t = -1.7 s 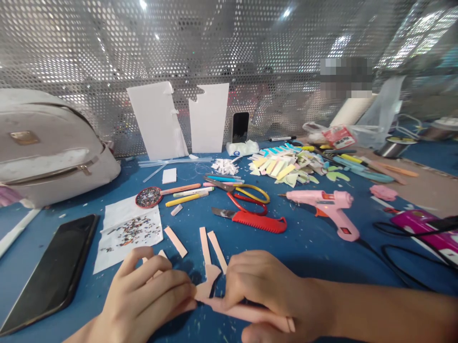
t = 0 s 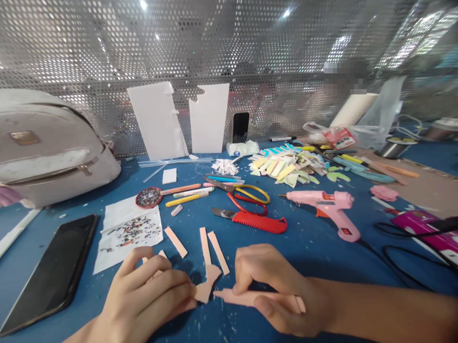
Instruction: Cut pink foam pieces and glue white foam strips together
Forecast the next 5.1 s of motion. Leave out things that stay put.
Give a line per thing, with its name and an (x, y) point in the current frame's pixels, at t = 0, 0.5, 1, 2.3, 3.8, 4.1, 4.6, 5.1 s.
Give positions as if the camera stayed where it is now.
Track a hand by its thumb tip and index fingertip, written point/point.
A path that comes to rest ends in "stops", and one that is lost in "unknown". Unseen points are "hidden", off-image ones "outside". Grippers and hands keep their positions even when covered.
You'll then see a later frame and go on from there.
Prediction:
pink pen-shaped craft tool: (259, 300) (253, 280) (252, 281) (241, 300) (244, 296) (246, 305) (248, 305) (249, 265)
pointed pink foam piece: (203, 293) (203, 292) (203, 292) (202, 290) (202, 293) (202, 293) (202, 292) (207, 321)
fan-shaped pink foam piece: (213, 273) (212, 273) (212, 273) (211, 273) (212, 273) (212, 273) (211, 272) (220, 299)
left hand: (192, 285)/(193, 286) (192, 287)/(194, 288) (193, 284)/(193, 288) (195, 288)/(194, 287) (195, 287)/(195, 286) (194, 286)/(194, 287) (195, 285)/(196, 286) (199, 318)/(201, 308)
right hand: (257, 307)/(243, 302) (246, 276)/(234, 277) (240, 279)/(235, 283) (243, 341)/(220, 307) (243, 326)/(224, 301) (244, 328)/(223, 302) (243, 324)/(224, 304) (244, 281)/(225, 274)

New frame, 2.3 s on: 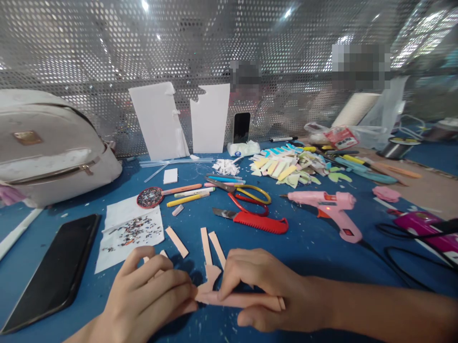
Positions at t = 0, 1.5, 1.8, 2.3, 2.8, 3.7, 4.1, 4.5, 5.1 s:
pink pen-shaped craft tool: (242, 300) (245, 297) (247, 305) (249, 305) (250, 266) (238, 288) (249, 286) (251, 289) (253, 283)
pointed pink foam piece: (203, 290) (203, 293) (203, 293) (203, 292) (208, 321) (211, 311) stops
fan-shaped pink foam piece: (213, 273) (213, 273) (213, 273) (212, 273) (221, 299) (226, 301) stops
left hand: (196, 288)/(195, 287) (196, 287)/(196, 286) (195, 286)/(195, 287) (196, 285)/(197, 286) (201, 318)/(202, 308) (206, 308)/(212, 318) (208, 312)/(217, 317) (207, 307)/(217, 315) (208, 307)/(215, 316)
right hand: (245, 341)/(221, 307) (245, 326)/(225, 301) (246, 328)/(225, 303) (245, 324)/(226, 304) (246, 282)/(226, 274) (230, 330)/(220, 300) (234, 295)/(226, 295) (236, 294)/(224, 289) (239, 281)/(224, 282)

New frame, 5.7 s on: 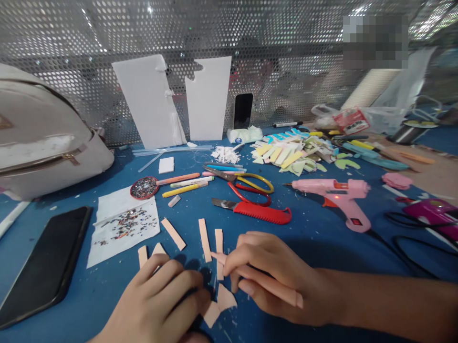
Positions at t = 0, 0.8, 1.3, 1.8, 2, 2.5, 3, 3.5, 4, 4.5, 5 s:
pink pen-shaped craft tool: (256, 277) (256, 276) (256, 273) (256, 272) (257, 275) (260, 281) (261, 283) (258, 284) (257, 284) (259, 284) (261, 250)
left hand: (210, 332)/(204, 301) (212, 317)/(202, 310) (215, 323)/(209, 304) (213, 318)/(211, 300) (213, 321)/(211, 300) (215, 328)/(213, 296) (212, 327)/(218, 314) (210, 329)/(217, 315) (213, 332)/(218, 314) (211, 329)/(218, 312) (206, 323)/(212, 309)
right hand: (239, 277)/(226, 278) (240, 276)/(226, 277) (239, 271)/(228, 275) (240, 271)/(229, 275) (241, 275)/(228, 277) (242, 285)/(229, 286) (242, 292)/(227, 291) (238, 294)/(225, 293) (240, 293)/(226, 293) (239, 291)/(228, 295) (245, 245)/(236, 259)

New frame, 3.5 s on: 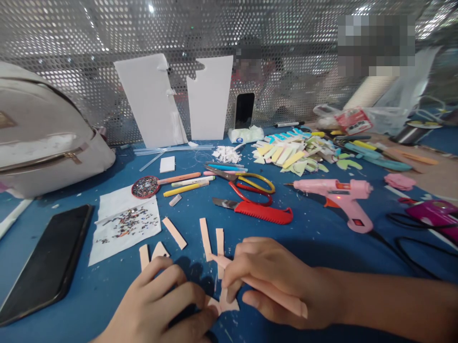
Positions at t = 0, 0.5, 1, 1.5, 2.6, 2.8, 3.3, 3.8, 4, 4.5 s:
pink pen-shaped craft tool: (260, 284) (259, 284) (260, 284) (262, 250) (267, 249) (268, 249) (265, 247) (259, 248) stops
pointed pink foam piece: (213, 305) (213, 305) (213, 305) (213, 309) (211, 315) (211, 313) (209, 310) stops
left hand: (212, 328)/(218, 313) (214, 331)/(219, 313) (213, 327)/(219, 311) (207, 321)/(213, 307) (213, 313)/(230, 319) (202, 287)/(214, 310) (172, 260)/(187, 265) (185, 263)/(194, 272) (187, 259)/(195, 273) (193, 273)/(196, 284)
right hand: (240, 293)/(227, 292) (241, 292)/(228, 292) (241, 290)/(229, 294) (247, 245)/(237, 258) (248, 242)/(241, 255) (248, 242)/(241, 255) (247, 240)/(242, 254) (241, 250)/(233, 255) (244, 246)/(235, 255) (245, 246)/(234, 254)

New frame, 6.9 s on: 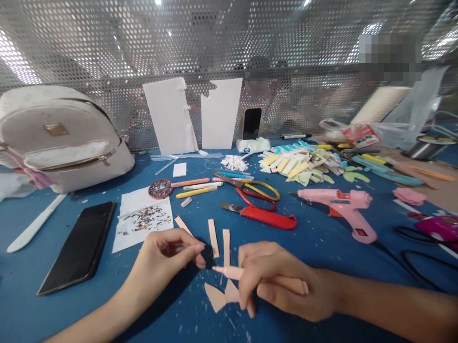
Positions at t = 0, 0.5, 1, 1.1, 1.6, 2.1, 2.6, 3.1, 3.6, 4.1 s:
pink pen-shaped craft tool: (260, 279) (258, 291) (260, 261) (261, 258) (267, 253) (268, 261) (267, 271) (264, 274) stops
left hand: (204, 243)/(203, 255) (198, 241)/(200, 248) (215, 285)/(219, 294) (217, 290)/(225, 301) (221, 275)/(216, 285) (226, 271)/(222, 276) (210, 251)/(215, 245) (209, 241)/(207, 249) (221, 254)/(223, 252) (228, 270)/(222, 272)
right hand: (255, 287)/(242, 316) (256, 302)/(241, 328) (253, 262)/(237, 285) (253, 257)/(238, 279) (264, 258)/(246, 274) (267, 264)/(246, 280) (266, 276)/(246, 295) (263, 284)/(245, 301) (264, 281)/(243, 299) (266, 285)/(244, 302)

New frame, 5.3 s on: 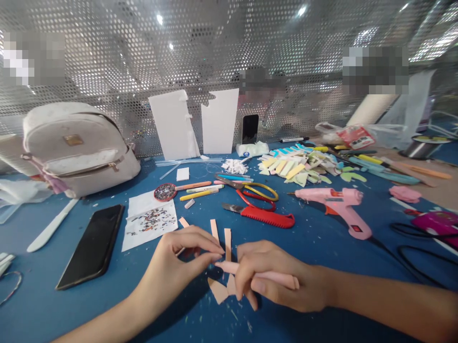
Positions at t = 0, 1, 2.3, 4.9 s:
pink pen-shaped craft tool: (257, 274) (257, 277) (253, 272) (266, 263)
fan-shaped pink foam piece: (232, 286) (232, 286) (233, 286) (235, 276)
left hand: (221, 253)/(224, 259) (220, 257)/(229, 270) (199, 227)/(195, 246) (220, 320)/(208, 279)
right hand: (252, 280)/(242, 303) (244, 278)/(238, 303) (244, 277)/(236, 297) (243, 267)/(241, 278)

